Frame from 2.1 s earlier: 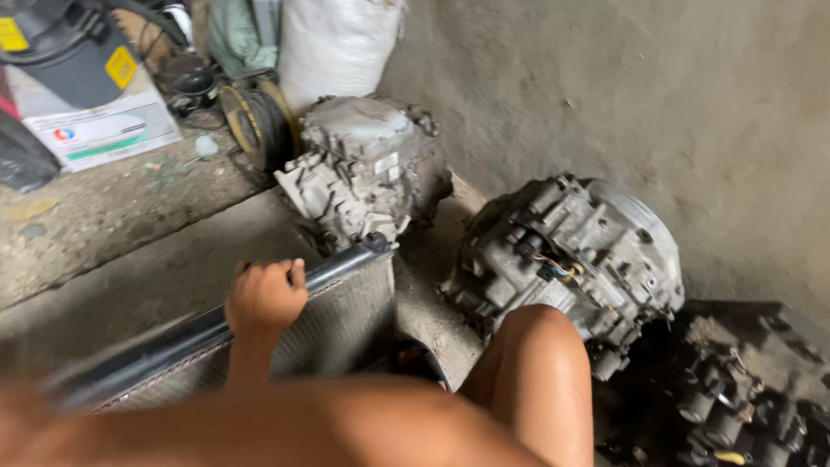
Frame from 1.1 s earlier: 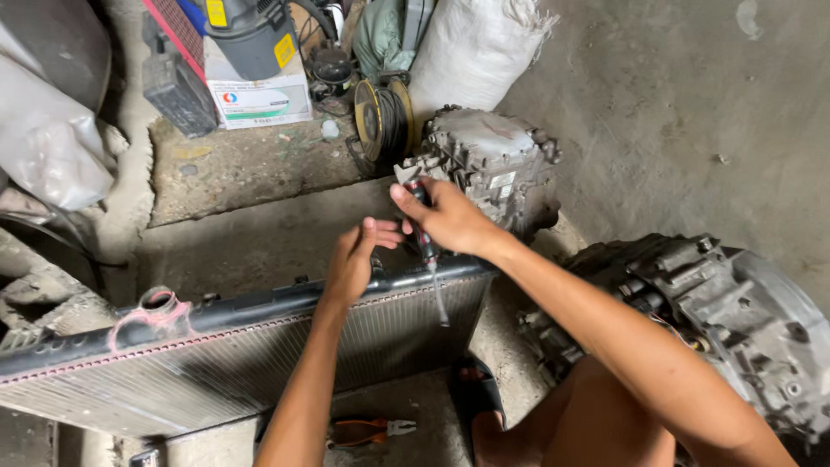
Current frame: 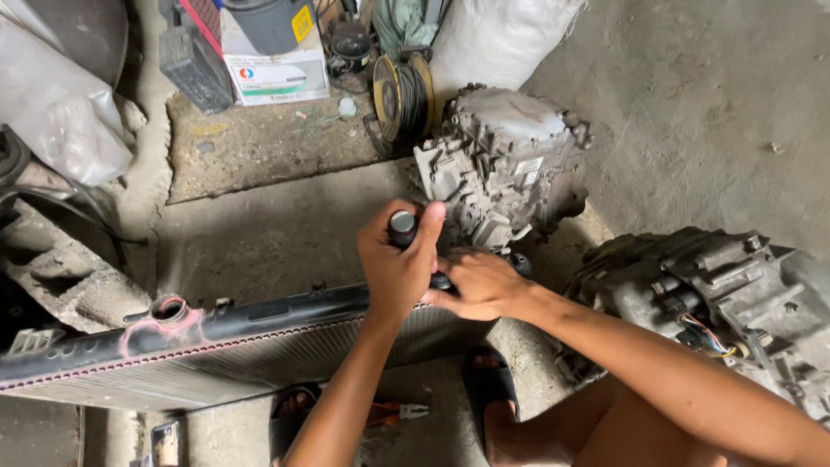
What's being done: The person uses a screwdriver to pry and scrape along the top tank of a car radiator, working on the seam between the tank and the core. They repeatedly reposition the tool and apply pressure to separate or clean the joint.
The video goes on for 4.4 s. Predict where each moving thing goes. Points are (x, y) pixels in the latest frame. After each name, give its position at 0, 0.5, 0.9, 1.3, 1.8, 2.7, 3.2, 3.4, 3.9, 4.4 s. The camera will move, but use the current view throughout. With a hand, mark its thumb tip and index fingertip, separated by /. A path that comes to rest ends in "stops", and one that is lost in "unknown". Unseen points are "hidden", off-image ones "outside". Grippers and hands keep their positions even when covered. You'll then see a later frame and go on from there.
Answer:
screwdriver with black and red handle: (405, 241) (418, 249) (432, 249) (426, 257) (404, 252) (430, 235) (422, 233) (418, 225) (415, 213) (413, 214)
left hand: (437, 208)/(424, 235) (451, 215)/(436, 243) (476, 234)/(451, 260) (454, 223)/(438, 258) (416, 211)/(420, 242) (459, 187)/(440, 227) (446, 184)/(435, 224) (441, 176)/(433, 214) (431, 158)/(427, 192) (431, 159)/(427, 191)
right hand: (422, 302)/(438, 266) (441, 302)/(475, 290) (438, 300)/(460, 290) (455, 292)/(455, 279) (440, 285)/(461, 274) (438, 294)/(444, 273) (434, 291)/(461, 279) (431, 290)/(461, 281) (418, 289)/(435, 265) (418, 291)/(435, 267)

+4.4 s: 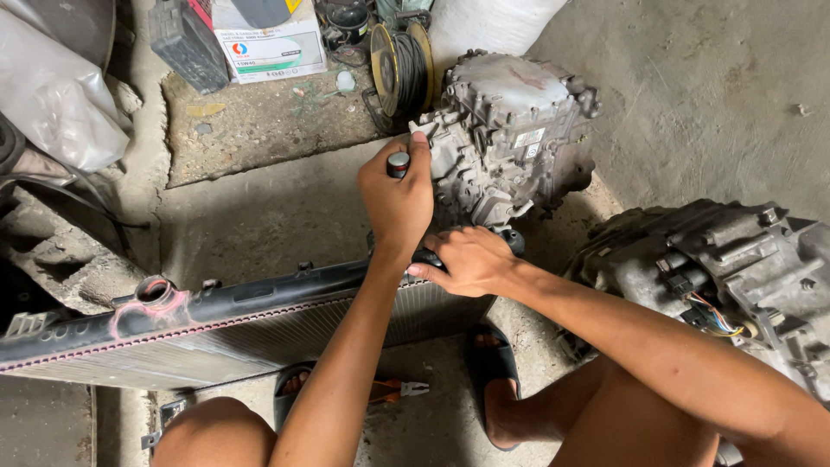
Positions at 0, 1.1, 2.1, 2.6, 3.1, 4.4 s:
screwdriver with black and red handle: (402, 192) (396, 190) (369, 246) (368, 232) (364, 231) (364, 193)
left hand: (418, 133)/(416, 167) (402, 121)/(407, 156) (394, 193)/(382, 233) (392, 182)/(380, 224) (383, 178)/(380, 217) (376, 131)/(374, 168)
right hand: (412, 272)/(431, 246) (410, 265)/(436, 250) (399, 302)/(427, 263) (401, 298)/(438, 273) (399, 295)/(435, 266) (386, 267)/(406, 217)

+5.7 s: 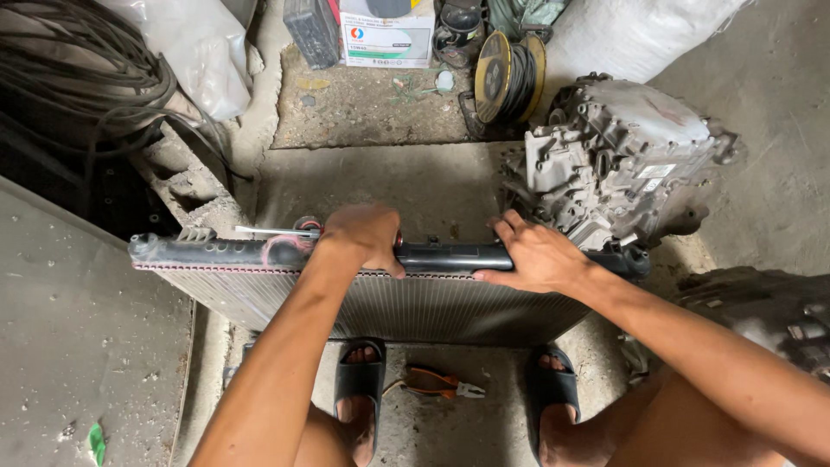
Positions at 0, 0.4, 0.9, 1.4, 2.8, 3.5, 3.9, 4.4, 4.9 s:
car radiator with black top tank: (386, 285) (397, 288) (399, 292) (403, 282) (374, 276) (360, 277) stops
screwdriver with black and red handle: (318, 233) (279, 235) (219, 251) (223, 257) (204, 265) (579, 202) (596, 227) (638, 266) (638, 209)
left hand: (397, 281)/(386, 252) (378, 268)/(361, 239) (306, 266)/(307, 228) (320, 250)/(315, 212) (312, 241)/(309, 208) (624, 155)/(610, 192) (630, 186)/(618, 214) (696, 250)/(659, 269) (693, 172)/(664, 197)
right hand: (479, 277)/(501, 218) (479, 275)/(500, 217) (479, 279)/(493, 246) (474, 258)/(486, 213) (525, 247)/(520, 250) (573, 280)/(574, 236) (586, 274)/(579, 252) (578, 263)/(576, 237) (582, 278)/(580, 263)

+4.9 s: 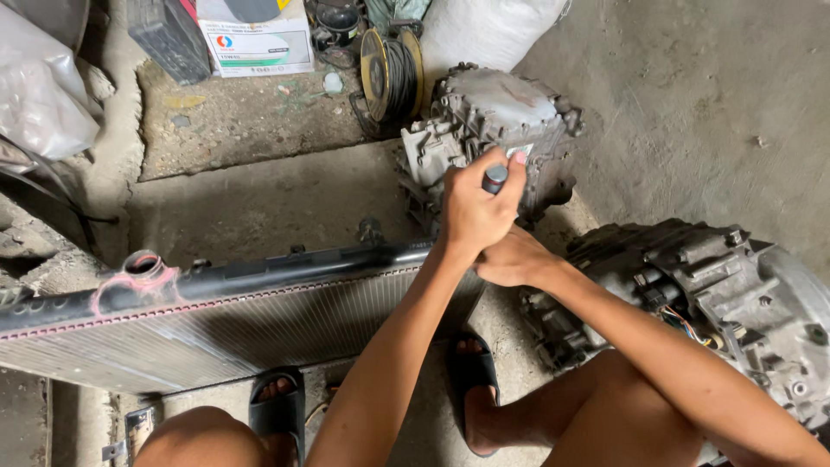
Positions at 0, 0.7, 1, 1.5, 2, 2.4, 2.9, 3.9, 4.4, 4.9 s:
car radiator with black top tank: (246, 318) (244, 326) (241, 331) (239, 326) (241, 319) (245, 322) (244, 320) (246, 354) (252, 350) (251, 348)
screwdriver with black and red handle: (488, 197) (475, 212) (478, 212) (496, 240) (522, 271) (480, 201) (472, 179) (490, 219) (477, 251) (501, 278)
left hand: (524, 156)/(507, 182) (495, 174)/(495, 197) (507, 168)/(495, 202) (534, 204)/(515, 235) (560, 248)/(532, 272) (508, 164)/(495, 188) (498, 138)/(490, 163) (513, 179)/(501, 204) (508, 206)/(492, 242) (538, 242)/(516, 268)
right hand: (473, 265)/(471, 250) (475, 279)/(473, 254) (479, 279)/(473, 260) (483, 276)/(480, 263) (466, 280)/(463, 241) (474, 267)/(471, 250) (455, 260)/(478, 239) (476, 272)/(474, 260) (480, 292)/(478, 279) (482, 306)/(470, 284)

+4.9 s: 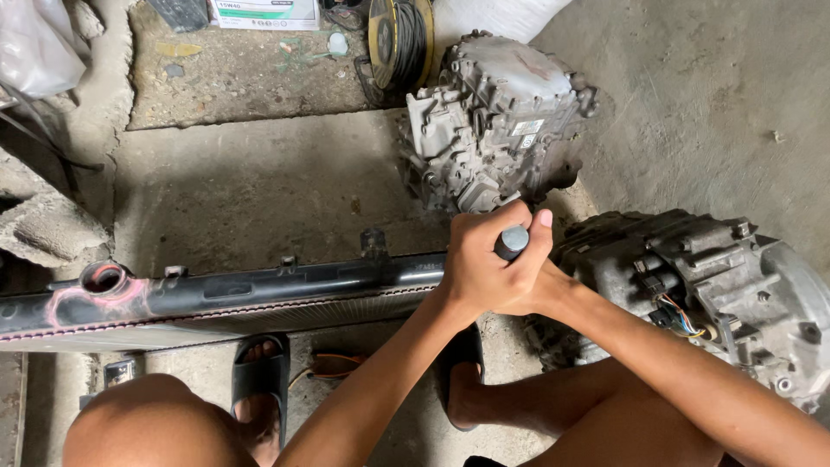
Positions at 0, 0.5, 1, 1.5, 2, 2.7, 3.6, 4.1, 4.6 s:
car radiator with black top tank: (236, 307) (235, 308) (236, 303) (234, 302) (237, 301) (226, 304) (274, 307) (276, 303) (276, 300)
screwdriver with black and red handle: (502, 250) (487, 233) (470, 190) (464, 180) (463, 181) (387, 185) (420, 249) (426, 249) (418, 250)
left hand: (544, 215)/(518, 242) (525, 192)/(505, 230) (499, 147)/(489, 181) (492, 134)/(483, 168) (490, 131)/(485, 165) (435, 155)/(418, 175) (191, 281)/(170, 269) (182, 257)/(174, 264) (183, 261)/(168, 259)
right hand: (476, 282)/(466, 259) (492, 286)/(486, 274) (466, 271)/(462, 250) (467, 266)/(458, 257) (459, 263)/(464, 259) (428, 272)/(426, 233) (405, 291)/(427, 242) (406, 282)/(439, 246) (409, 291)/(434, 246)

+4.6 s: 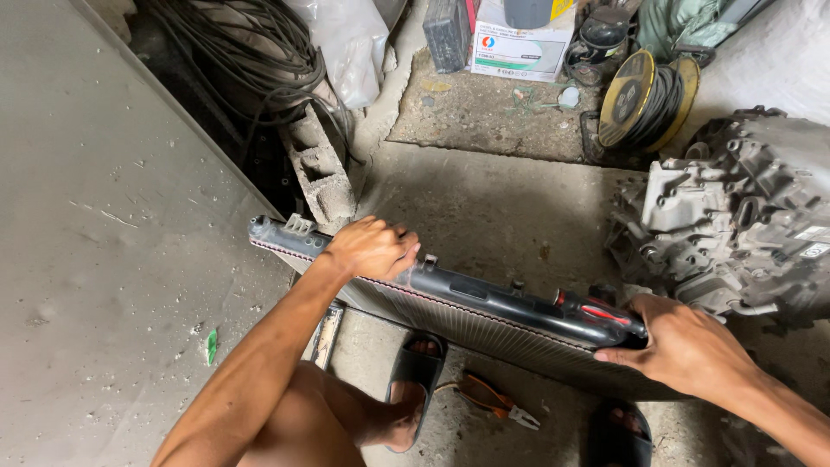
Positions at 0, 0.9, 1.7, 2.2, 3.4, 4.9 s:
car radiator with black top tank: (469, 311) (468, 316) (468, 311) (469, 308) (480, 306) (478, 295)
screwdriver with black and red handle: (622, 322) (620, 325) (616, 310) (618, 309) (624, 311) (548, 248)
left hand: (414, 252)/(402, 246) (411, 254)/(400, 247) (420, 247)/(405, 236) (413, 238)/(403, 229) (446, 302)/(450, 262) (486, 295)/(481, 246)
right hand: (600, 359)/(642, 325) (599, 359)/(638, 333) (595, 351)/(638, 321) (596, 346)/(638, 310) (599, 326)/(642, 306) (538, 198)/(534, 234)

